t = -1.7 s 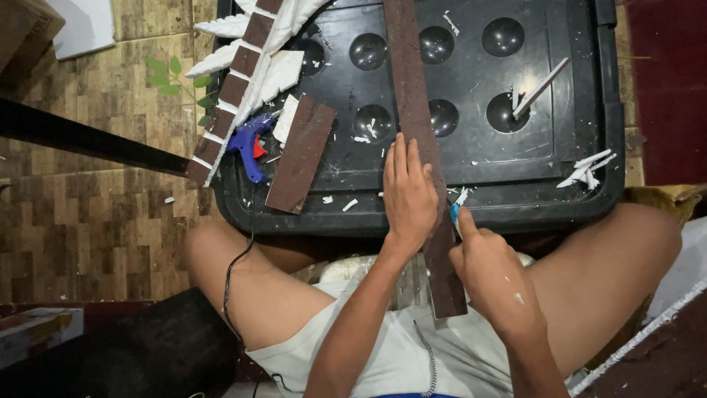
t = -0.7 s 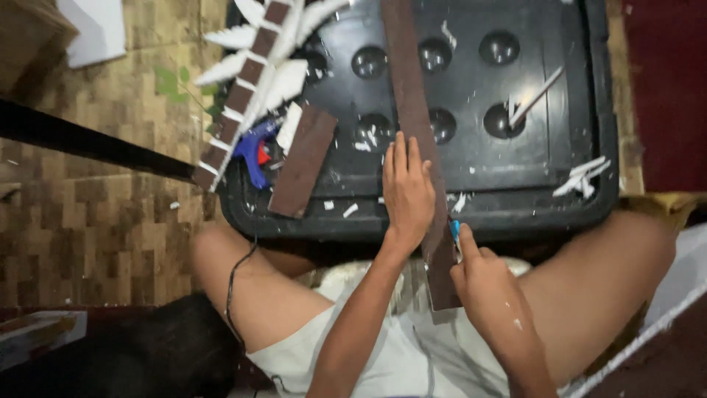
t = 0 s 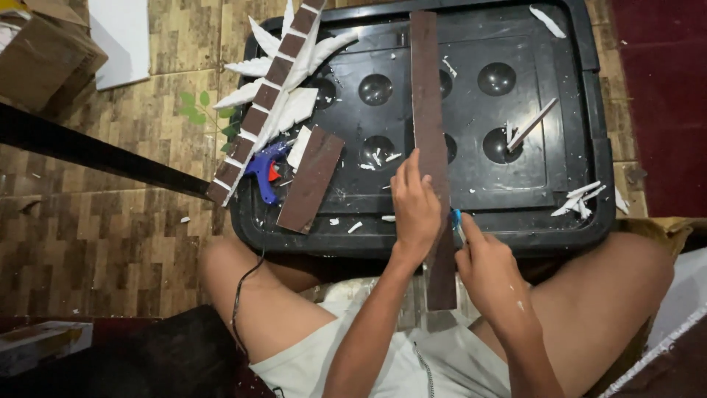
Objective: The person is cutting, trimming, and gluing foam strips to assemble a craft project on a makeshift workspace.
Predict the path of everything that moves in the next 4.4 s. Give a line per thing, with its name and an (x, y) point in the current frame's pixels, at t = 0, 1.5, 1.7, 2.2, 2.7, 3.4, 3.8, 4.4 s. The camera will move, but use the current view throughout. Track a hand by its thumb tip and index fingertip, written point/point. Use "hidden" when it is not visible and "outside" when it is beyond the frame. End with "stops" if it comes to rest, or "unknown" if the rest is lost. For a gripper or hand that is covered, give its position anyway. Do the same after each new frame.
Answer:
long brown foam board strip: (431, 155) (426, 92) (425, 93) (426, 94) (425, 94) (425, 92) (428, 92) (429, 106)
blue utility knife: (458, 223) (458, 173) (457, 178) (461, 194) (465, 214) (468, 238) (471, 249) (546, 182)
left hand: (427, 178)/(417, 150) (433, 131)/(426, 116) (432, 131)/(425, 115) (432, 131)/(425, 116) (432, 133)/(425, 117) (430, 137)/(424, 118) (431, 137)/(426, 118) (452, 178)/(410, 154)
right hand: (466, 251)/(464, 217) (466, 195)/(463, 168) (467, 202)/(463, 174) (469, 225)/(467, 192) (475, 245)/(472, 211) (477, 277)/(475, 236) (480, 287)/(478, 248) (547, 201)/(553, 174)

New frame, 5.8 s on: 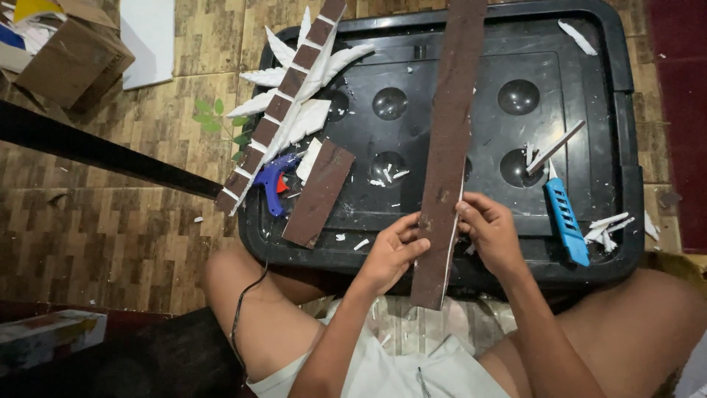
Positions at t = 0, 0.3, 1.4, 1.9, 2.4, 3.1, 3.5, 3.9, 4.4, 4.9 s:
long brown foam board strip: (451, 130) (452, 131) (501, 146) (504, 145) (527, 153) (526, 152) (525, 153) (523, 154) (524, 160) (531, 162)
left hand: (430, 243)/(428, 212) (431, 244)/(429, 212) (433, 266)/(434, 233) (436, 270)/(437, 235) (438, 276)/(443, 241) (434, 271)/(441, 240) (434, 271)/(442, 240) (434, 270)/(442, 241) (426, 266)/(438, 243) (424, 267)/(441, 243)
right hand: (460, 206)/(450, 197) (461, 206)/(452, 197) (500, 198)/(494, 190) (504, 198)/(496, 192) (520, 193)/(516, 205) (532, 192)/(521, 205) (533, 195)/(519, 201) (534, 192)/(515, 195) (531, 189)/(524, 193) (538, 193)/(529, 201)

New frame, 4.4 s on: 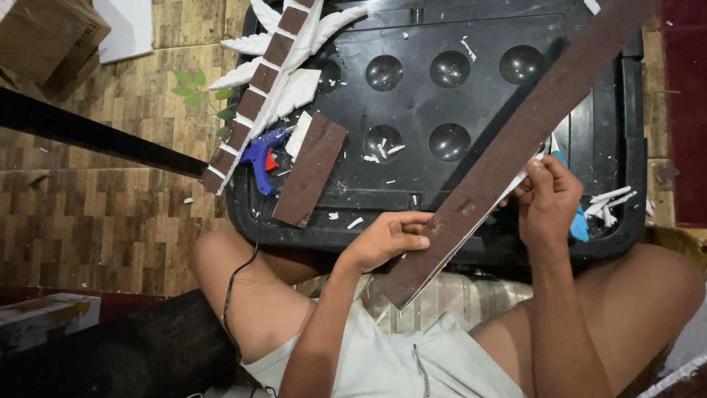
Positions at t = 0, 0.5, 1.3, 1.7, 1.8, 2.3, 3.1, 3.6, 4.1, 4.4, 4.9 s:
long brown foam board strip: (527, 133) (535, 135) (504, 128) (491, 121) (493, 122) (491, 122) (492, 126) stops
left hand: (424, 245)/(437, 221) (422, 246)/(440, 222) (426, 236)/(431, 206) (426, 231)/(430, 201) (426, 231)/(431, 202) (425, 231)/(430, 203) (429, 235)/(432, 205) (429, 237)/(432, 206) (430, 234)/(433, 208) (427, 232)/(433, 206) (424, 230)/(427, 208)
right hand: (534, 164)/(526, 169) (541, 168)/(531, 176) (511, 167)/(504, 161) (484, 182)/(480, 176) (484, 182)/(480, 176) (486, 183)/(480, 178) (488, 184)/(483, 186) (494, 178)/(483, 184) (494, 182)/(482, 187) (493, 181)/(483, 187) (496, 170)/(486, 179)

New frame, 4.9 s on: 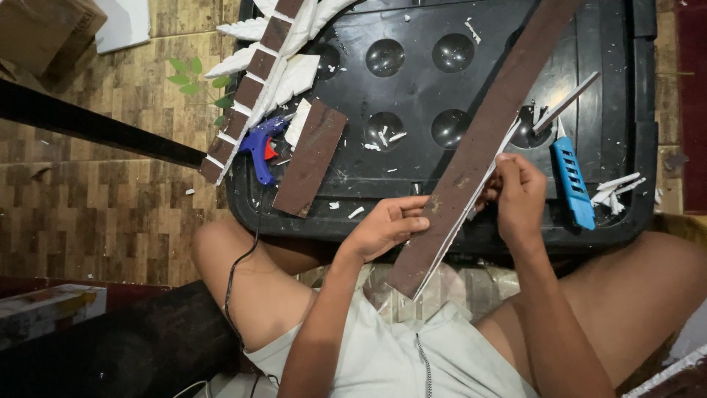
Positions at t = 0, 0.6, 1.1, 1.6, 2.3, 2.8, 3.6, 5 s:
long brown foam board strip: (497, 117) (500, 118) (498, 116) (507, 116) (478, 110) (482, 110) (462, 104) (422, 92)
long thin white foam sliver: (472, 203) (475, 205) (472, 202) (473, 204) (464, 193) (467, 192) (459, 183) (478, 168)
left hand: (425, 223)/(428, 200) (428, 227)/(436, 199) (430, 223)/(437, 200) (430, 224)/(435, 200) (425, 217)/(430, 192) (422, 216)/(427, 191) (422, 206)/(427, 181) (414, 197)/(413, 168)
right hand: (500, 161)/(489, 170) (498, 164)/(493, 173) (502, 160)/(493, 164) (510, 158)/(503, 164) (480, 166)/(477, 166) (477, 172)/(474, 169) (451, 192)/(454, 184) (471, 173)/(470, 155)

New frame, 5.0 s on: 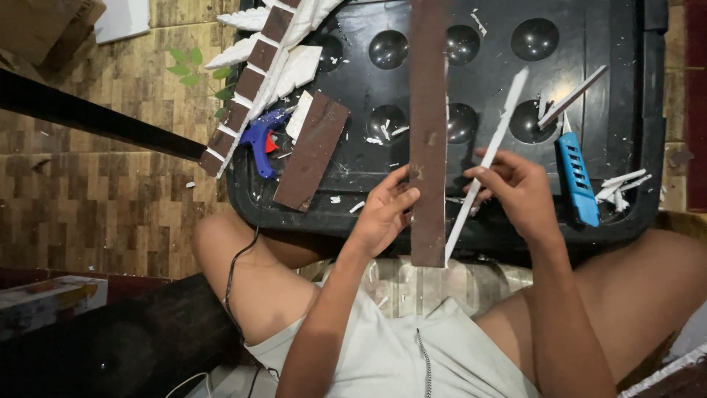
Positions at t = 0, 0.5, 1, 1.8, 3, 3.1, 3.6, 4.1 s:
long brown foam board strip: (429, 86) (434, 82) (433, 82) (364, 115) (435, 127) (435, 132) (444, 131) (449, 125)
blue utility knife: (577, 176) (577, 176) (577, 176) (554, 177) (562, 168) (560, 175) (518, 169) (479, 140)
long thin white foam sliver: (484, 166) (454, 155) (456, 273) stops
left hand: (418, 193)/(418, 164) (423, 200)/(417, 166) (419, 198)/(418, 167) (358, 230)/(354, 212) (425, 191)/(398, 173) (425, 188)/(400, 170) (437, 179)/(410, 162) (450, 138)/(434, 112)
right hand: (477, 170)/(476, 152) (465, 176)/(466, 150) (540, 158)/(546, 151) (557, 179)/(575, 173) (550, 174)/(564, 154) (543, 181)/(559, 152) (512, 176)/(520, 143) (477, 142)/(483, 120)

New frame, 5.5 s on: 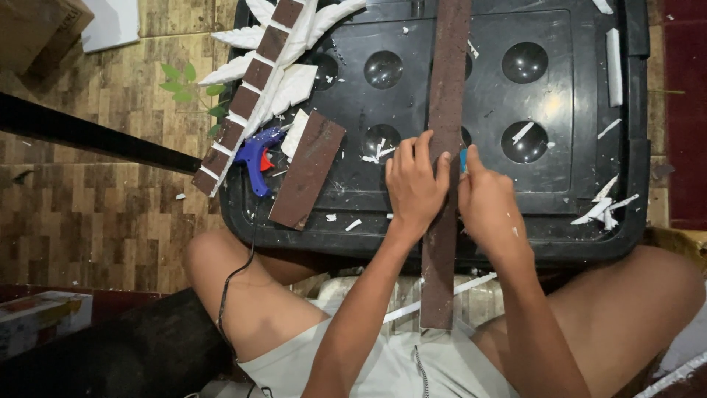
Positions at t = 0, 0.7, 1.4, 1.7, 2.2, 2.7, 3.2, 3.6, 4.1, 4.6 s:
long brown foam board strip: (444, 144) (443, 143) (446, 159) (461, 158) (465, 177) (471, 176) (471, 176) (473, 175) (464, 172) (423, 139)
blue utility knife: (464, 166) (463, 185) (490, 133) (504, 155) (522, 176) (529, 179) (528, 177) (528, 177) (536, 177) (502, 181)
left hand: (446, 155)/(431, 133) (445, 154)/(430, 133) (465, 180)/(435, 137) (476, 199)/(443, 148) (487, 216)/(450, 160) (487, 218)/(456, 162) (490, 219)/(458, 161) (491, 218)/(459, 160) (487, 204)/(448, 152) (437, 181)/(410, 150)
right hand: (467, 178)/(470, 150) (465, 200)/(466, 171) (468, 145)/(476, 145) (478, 152)/(482, 152) (499, 175)/(504, 160) (497, 179)/(498, 165) (498, 178)/(497, 167) (497, 179)/(496, 167) (497, 180)/(496, 161) (487, 180)/(483, 173)

